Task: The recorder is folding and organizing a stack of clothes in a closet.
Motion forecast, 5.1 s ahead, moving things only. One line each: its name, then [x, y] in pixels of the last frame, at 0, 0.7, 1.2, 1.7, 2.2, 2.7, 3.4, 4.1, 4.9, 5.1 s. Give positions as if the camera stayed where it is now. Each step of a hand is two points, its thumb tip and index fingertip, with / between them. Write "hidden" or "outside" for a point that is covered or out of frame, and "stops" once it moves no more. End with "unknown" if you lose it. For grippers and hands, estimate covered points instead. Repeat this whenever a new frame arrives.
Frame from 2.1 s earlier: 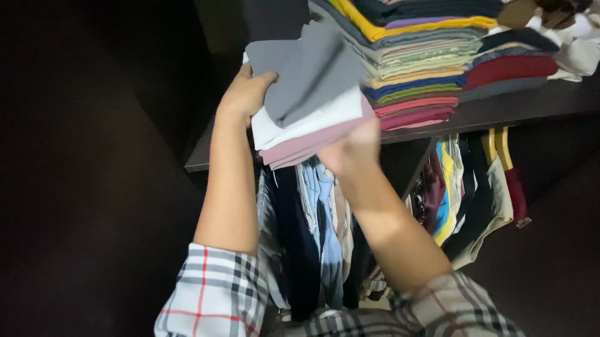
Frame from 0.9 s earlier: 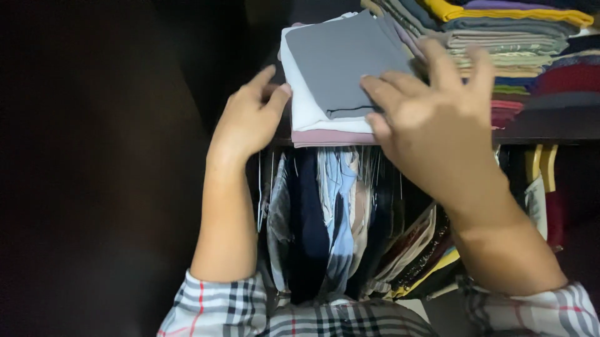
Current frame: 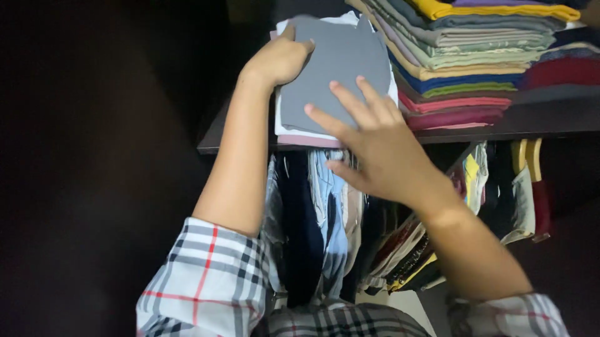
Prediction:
stack of folded gray, white and pink cloths: [336, 80] [323, 90] [323, 81] [322, 76] [335, 80] [345, 105] hidden hidden hidden hidden
left hand: [309, 47]/[290, 32] [290, 50]/[269, 16] [295, 105]/[272, 72] [290, 112]/[293, 81] [301, 127]/[304, 113] [253, 309]/[243, 289] unknown
right hand: [329, 166]/[311, 110] [296, 64]/[298, 40] [344, 134]/[336, 81] [336, 98]/[324, 71] [332, 163]/[343, 123] [264, 317]/[250, 290] unknown

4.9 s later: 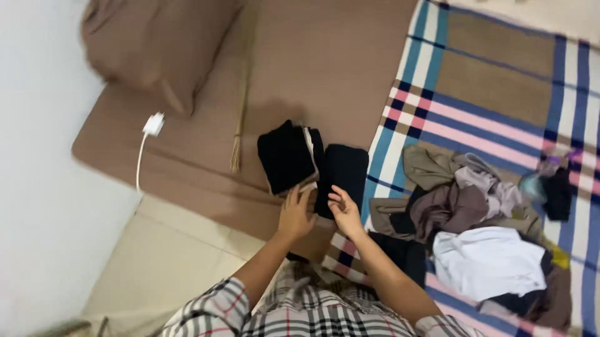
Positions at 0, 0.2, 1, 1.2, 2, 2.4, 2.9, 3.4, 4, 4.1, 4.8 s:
stack of folded black, tan and mauve cloths: [286, 157] [287, 152] [275, 153] [265, 152] [255, 150] [298, 155] [364, 171] [426, 217] outside outside outside
folded cream cloth: [310, 154] [310, 154] [303, 163] [299, 165] [316, 157] [324, 149] [307, 151] [307, 151] hidden hidden hidden
left hand: [315, 213]/[308, 185] [310, 191]/[302, 157] [268, 164]/[251, 152] [260, 160]/[258, 149] [246, 153]/[245, 145] [283, 164]/[280, 149] [343, 184]/[342, 158] [410, 220]/[411, 189] outside outside unknown
right hand: [329, 202]/[332, 185] [322, 189]/[329, 176] [308, 185]/[315, 167] [300, 180]/[315, 171] [323, 170]/[325, 175] [325, 155]/[321, 154] [369, 155]/[360, 141] [497, 244]/[457, 220] outside outside outside

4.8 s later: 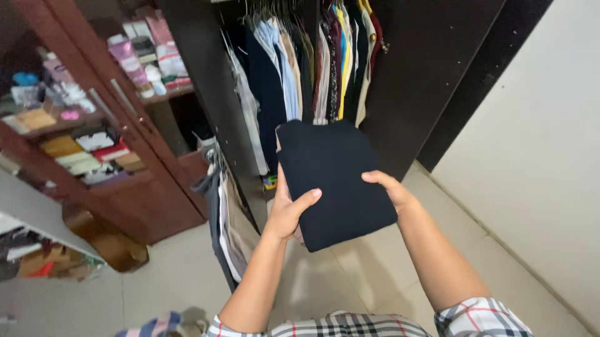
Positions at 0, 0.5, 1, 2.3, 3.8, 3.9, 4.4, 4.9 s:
stack of folded black, tan and mauve cloths: [335, 183] [318, 65] outside outside outside outside outside outside
left hand: [319, 194]/[294, 152] [303, 69]/[286, 47] [279, 4]/outside outside outside outside outside outside
right hand: [366, 175]/[348, 176] [344, 59]/[330, 64] outside outside outside outside outside [252, 1]/outside

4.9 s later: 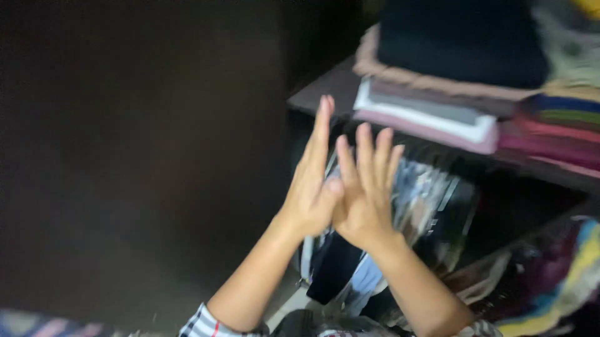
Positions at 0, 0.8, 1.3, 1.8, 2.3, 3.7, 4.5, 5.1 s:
left hand: [330, 178]/[316, 108] outside outside outside outside outside outside outside
right hand: [333, 180]/[348, 136] outside outside outside outside outside outside outside

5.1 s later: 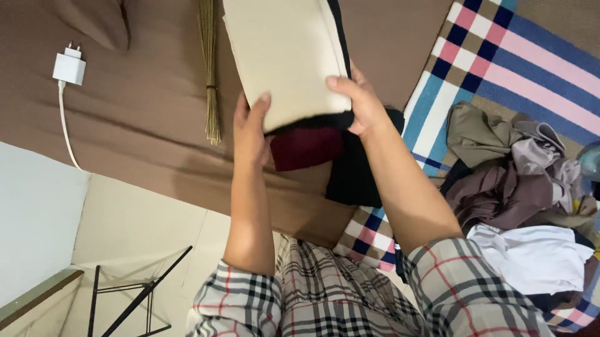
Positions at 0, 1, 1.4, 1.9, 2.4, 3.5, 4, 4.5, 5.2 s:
folded cream cloth: [286, 56] [292, 106] [260, 113] [260, 113] [260, 113] [263, 123] [335, 166] outside outside
folded black cloth: [319, 120] [325, 95] [325, 95] hidden hidden hidden [331, 180] outside outside
folded maroon cloth: [306, 148] hidden hidden hidden hidden hidden [336, 196] outside outside
thick folded black garment: [361, 168] [364, 150] [370, 151] [300, 110] [298, 112] [297, 111] [338, 132] outside outside
left hand: [267, 96]/[256, 87] [318, 144]/[286, 117] [328, 165]/[340, 141] [277, 132]/[281, 130] [283, 136]/[275, 137] [287, 136]/[274, 132] [316, 141]/[304, 140] outside/[523, 299] outside
right hand: [330, 83]/[328, 55] [372, 152]/[400, 137] [376, 161]/[396, 160] [316, 122]/[315, 104] [317, 127]/[327, 117] [308, 132]/[330, 107] [365, 147]/[351, 150] outside outside

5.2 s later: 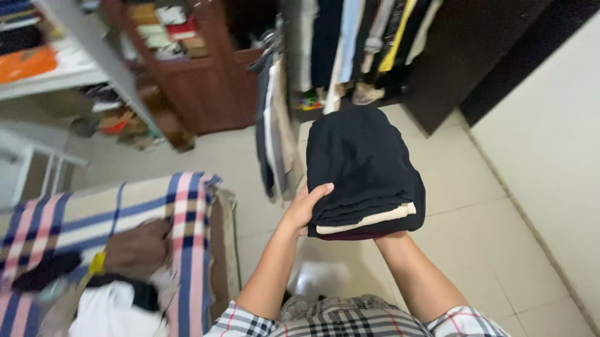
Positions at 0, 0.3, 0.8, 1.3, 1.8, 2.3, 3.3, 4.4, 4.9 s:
folded cream cloth: [366, 220] [380, 144] [398, 54] outside outside outside outside outside outside
folded black cloth: [377, 227] [387, 153] [400, 63] outside outside outside outside outside outside
folded maroon cloth: [354, 235] [377, 166] [388, 84] outside outside outside outside outside outside
thick folded black garment: [361, 164] [381, 101] [393, 20] outside outside outside outside outside outside
left hand: [329, 187]/[332, 174] [348, 114]/[325, 98] [375, 25]/outside outside outside outside outside outside outside
right hand: [402, 176]/[377, 161] [426, 139]/[407, 127] [402, 24]/[393, 19] outside outside outside outside outside outside

